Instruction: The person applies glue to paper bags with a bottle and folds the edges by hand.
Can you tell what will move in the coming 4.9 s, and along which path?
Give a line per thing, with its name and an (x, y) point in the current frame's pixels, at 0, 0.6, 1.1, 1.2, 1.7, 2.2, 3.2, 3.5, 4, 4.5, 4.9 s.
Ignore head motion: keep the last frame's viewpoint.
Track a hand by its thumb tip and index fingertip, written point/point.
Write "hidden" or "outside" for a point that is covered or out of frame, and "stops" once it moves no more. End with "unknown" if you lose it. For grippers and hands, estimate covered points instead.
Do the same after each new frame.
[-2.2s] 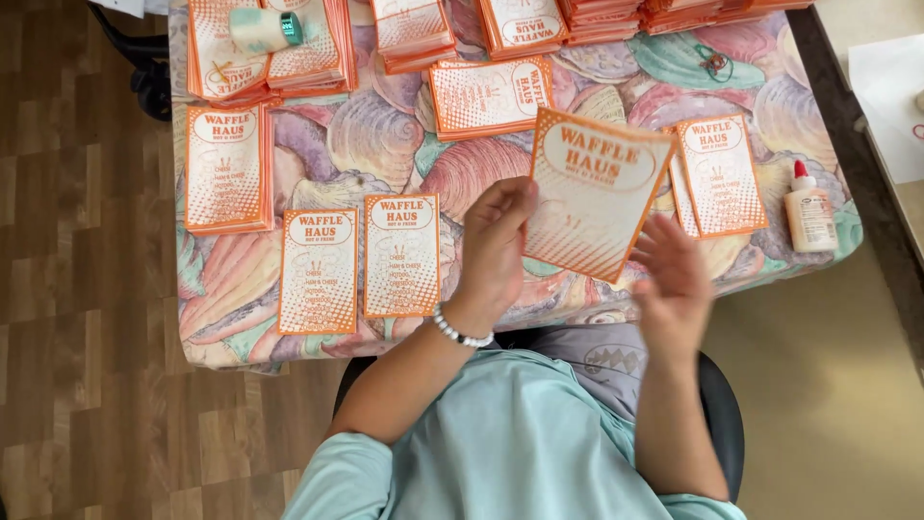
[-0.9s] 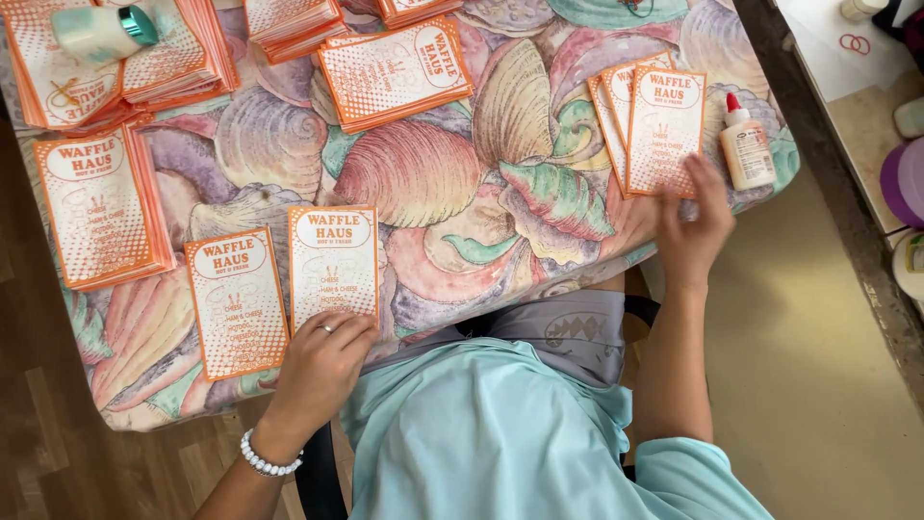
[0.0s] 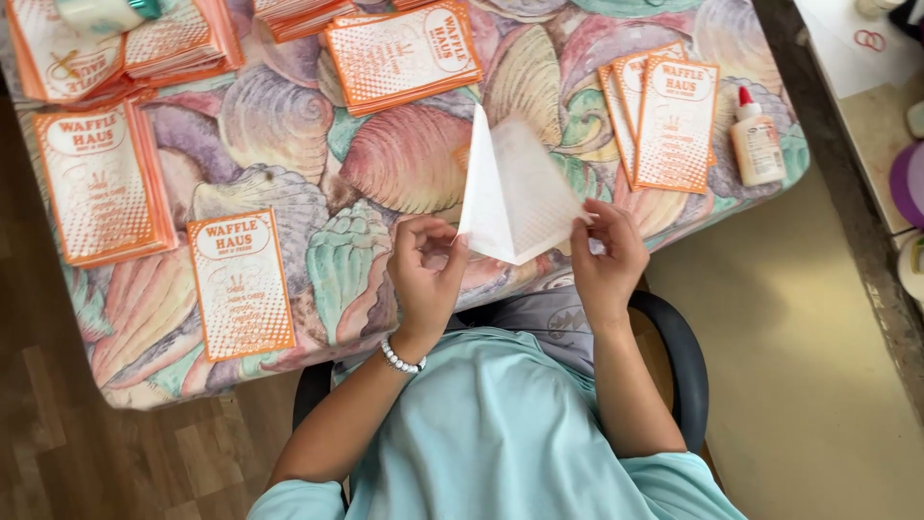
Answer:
white glue bottle with red nozzle: (756, 143) (756, 143) (762, 139) (772, 133) (674, 221) (528, 245) (571, 230) (594, 223) (641, 208) (669, 202) (688, 211)
left hand: (462, 233)/(443, 223) (452, 268)/(452, 245) (461, 289)/(458, 246) (467, 296)/(462, 251) (450, 299)/(461, 272) (452, 300)/(468, 276) (451, 301)/(466, 276) (451, 303)/(466, 277) (453, 303)/(467, 276) (444, 299)/(462, 275) (438, 302)/(458, 275)
right hand: (581, 220)/(589, 200) (645, 198)/(650, 181) (761, 179)/(784, 155) (772, 170)/(785, 150) (671, 221)/(714, 189) (519, 256)/(545, 226) (566, 230)/(593, 211) (589, 217)/(614, 209) (642, 199)/(667, 205) (675, 188)/(703, 190) (697, 201)/(734, 194)

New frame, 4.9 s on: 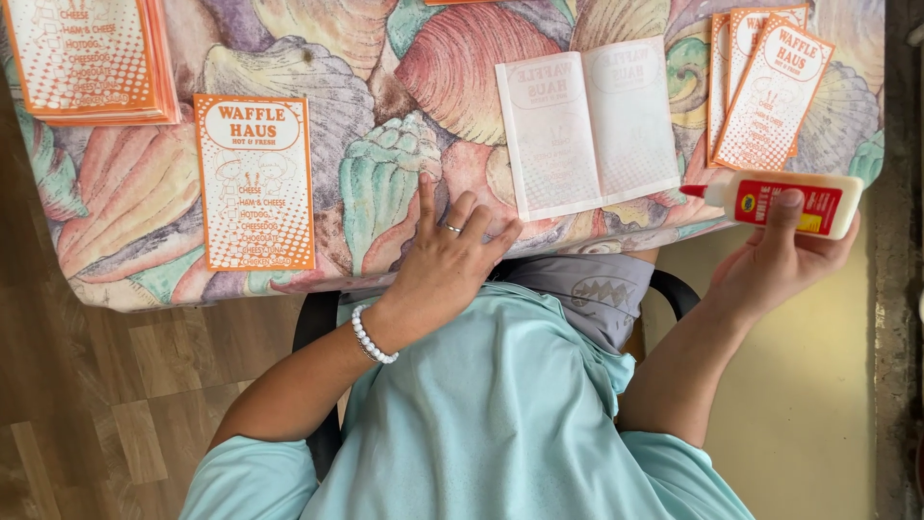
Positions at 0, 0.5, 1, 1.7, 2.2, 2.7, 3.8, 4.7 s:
orange and white Waffle Haus paper bag: (589, 127) (589, 127) (589, 127) (589, 127) (589, 127) (589, 127) (578, 148) (543, 175)
white glue bottle with red nozzle: (781, 202) (605, 195) (599, 168) (594, 116) (581, 57) (574, 6) (848, 158) (907, 172)
left hand: (486, 249)/(516, 223) (491, 256)/(516, 226) (486, 257)/(516, 226) (493, 254)/(517, 221) (495, 253)/(515, 220) (496, 255)/(517, 221) (583, 84)/(617, 8) (507, 120)/(492, 35)
right hand: (796, 193)/(833, 193) (597, 196)/(629, 173) (591, 164)/(622, 144) (585, 113)/(643, 86) (567, 48)/(610, 24) outside (862, 167)/(867, 179) (607, 199)/(667, 107)

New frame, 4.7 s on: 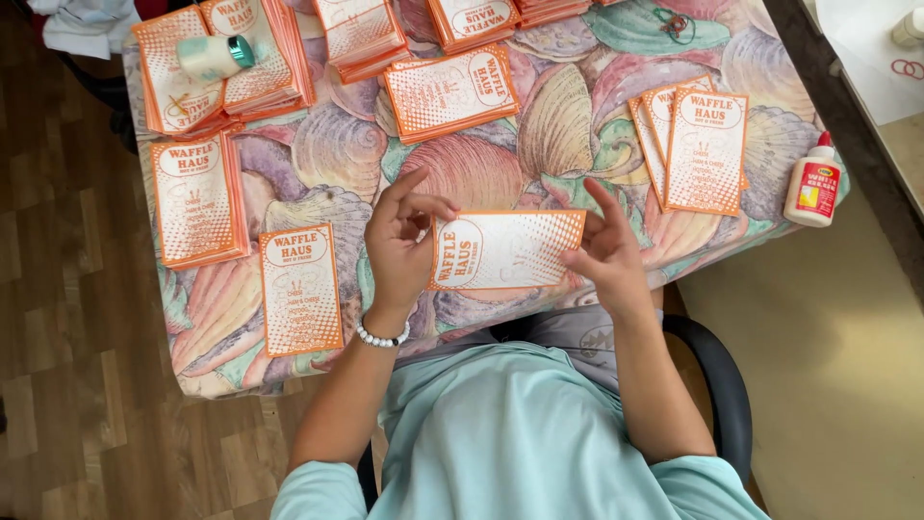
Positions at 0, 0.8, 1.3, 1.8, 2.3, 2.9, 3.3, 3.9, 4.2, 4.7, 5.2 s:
orange and white Waffle Haus paper bag: (507, 250) (556, 270) (555, 284) (551, 284) (557, 291) (555, 291) (557, 289) (558, 298) (554, 296) (520, 290) (546, 227)
left hand: (455, 217)/(423, 168) (539, 241)/(528, 235) (527, 241)/(524, 228) (529, 246)/(529, 237) (541, 263)/(539, 236) (553, 261)/(551, 244) (563, 270)/(562, 247) (526, 270)/(519, 262) (517, 274)/(510, 268) (511, 261)/(500, 264) (459, 220)/(451, 217)
right hand: (556, 259)/(590, 182) (597, 265)/(672, 184) (598, 257)/(665, 184) (599, 252)/(669, 181) (600, 252)/(666, 183) (600, 260)/(680, 185) (600, 259)/(680, 186) (607, 262)/(693, 187) (598, 265)/(680, 182) (519, 257)/(528, 259) (692, 235)/(671, 188)

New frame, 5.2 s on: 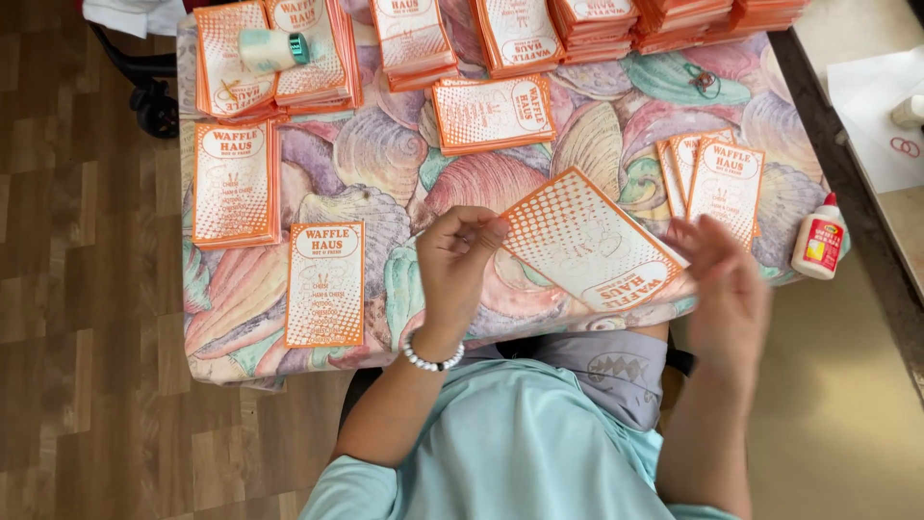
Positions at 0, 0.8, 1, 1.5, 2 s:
orange and white Waffle Haus paper bag: (589, 241) (609, 293) (605, 283) stops
left hand: (507, 225)/(498, 222) (547, 236)/(539, 233) (540, 237)/(535, 233) (541, 243)/(541, 242) (535, 239)/(534, 245)
right hand: (725, 263)/(704, 220) (665, 287)/(750, 210) (657, 294)/(753, 211) (661, 273)/(749, 214) (665, 286)/(760, 219)

